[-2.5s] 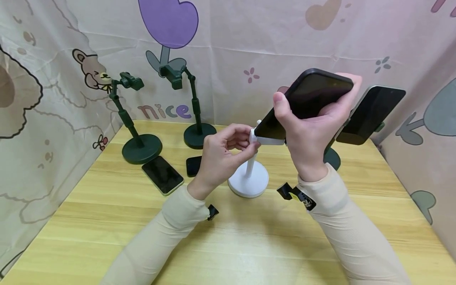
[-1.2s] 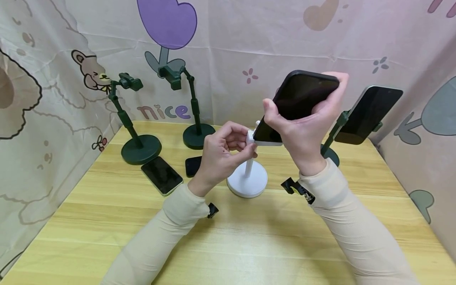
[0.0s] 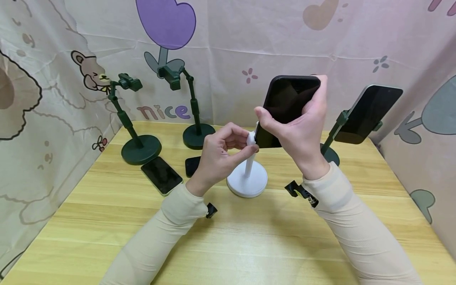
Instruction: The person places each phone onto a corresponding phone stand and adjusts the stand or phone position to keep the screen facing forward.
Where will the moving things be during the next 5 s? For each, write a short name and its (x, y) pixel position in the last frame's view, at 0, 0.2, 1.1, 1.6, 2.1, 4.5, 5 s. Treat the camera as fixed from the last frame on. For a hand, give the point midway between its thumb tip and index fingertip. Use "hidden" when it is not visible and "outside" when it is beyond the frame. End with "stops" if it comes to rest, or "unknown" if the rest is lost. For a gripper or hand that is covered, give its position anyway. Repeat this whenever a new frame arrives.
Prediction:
black smartphone: (286, 109) (286, 110) (278, 126) (277, 128) (274, 131) (274, 129) (276, 125)
left hand: (249, 143) (248, 143) (248, 142) (248, 142) (248, 142) (247, 137) (245, 133)
right hand: (271, 94) (272, 94) (265, 111) (270, 113) (281, 115) (252, 152) (251, 150)

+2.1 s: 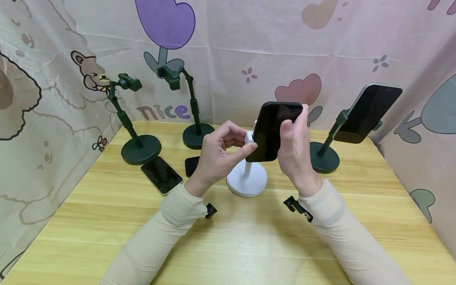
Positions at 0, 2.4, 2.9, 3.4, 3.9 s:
black smartphone: (274, 131) (273, 129) (276, 125) (280, 119) (286, 112)
white phone stand: (248, 168) (251, 167) (254, 164) (256, 158) (261, 150)
left hand: (247, 142) (246, 137) (245, 133) (241, 130) (240, 129)
right hand: (280, 115) (252, 152) (251, 149) (254, 146) (256, 139)

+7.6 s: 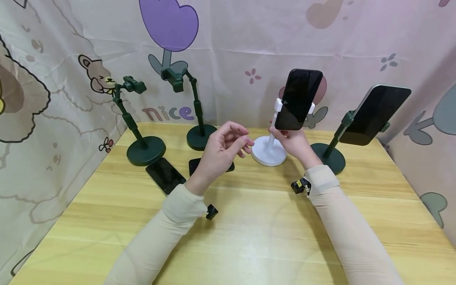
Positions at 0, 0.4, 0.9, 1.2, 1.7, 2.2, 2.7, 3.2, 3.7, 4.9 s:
left hand: (243, 135) (241, 136) (236, 136) (233, 133) (219, 124) (199, 120) (183, 121) (175, 121) (179, 125) (188, 126)
right hand: (268, 125) (269, 131) (267, 144) (264, 149) (257, 148) (245, 142) (237, 133) (227, 125) (217, 119) (195, 105)

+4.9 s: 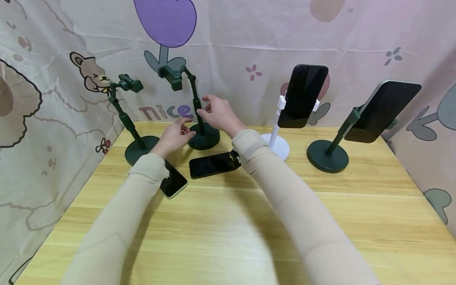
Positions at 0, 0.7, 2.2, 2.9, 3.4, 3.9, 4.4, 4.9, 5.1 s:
dark green phone stand: (197, 106) (197, 106) (200, 108) (204, 109) (206, 108) (208, 111) (212, 114) (217, 117) (219, 119)
left hand: (188, 125) (192, 125) (198, 129) (202, 132) (204, 130) (206, 132) (209, 134) (211, 135) (214, 138)
right hand: (194, 103) (190, 100) (191, 102) (195, 101) (197, 99) (199, 100) (203, 105) (207, 108) (210, 110)

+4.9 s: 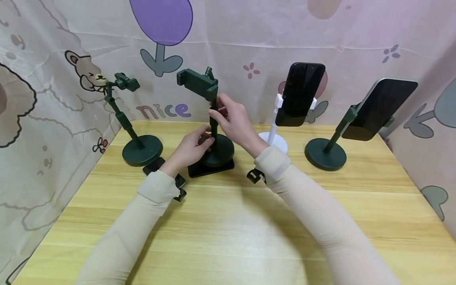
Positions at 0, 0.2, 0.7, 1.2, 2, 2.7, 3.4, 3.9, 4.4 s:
dark green phone stand: (214, 116) (216, 118) (221, 124) (225, 130) (234, 140) (246, 148) (259, 156) (265, 158) (261, 160)
left hand: (209, 134) (211, 137) (215, 143) (216, 146) (213, 146) (210, 145) stops
right hand: (204, 107) (207, 109) (212, 113) (216, 118) (226, 129) (238, 136) (252, 145) (258, 146) (254, 150)

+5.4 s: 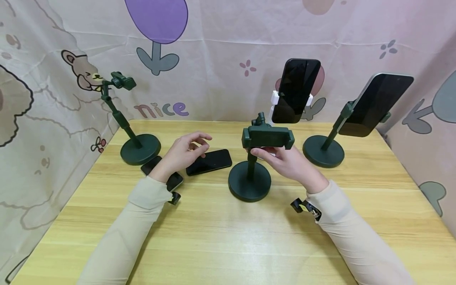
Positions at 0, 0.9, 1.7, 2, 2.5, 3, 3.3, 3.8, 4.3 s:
left hand: (205, 144) (204, 143) (203, 143) (202, 145) (200, 152) (192, 155) (186, 156) (185, 157) (184, 161)
right hand: (247, 148) (249, 149) (249, 181) (243, 185) (223, 191) (207, 181) (198, 175) (195, 167) (194, 167)

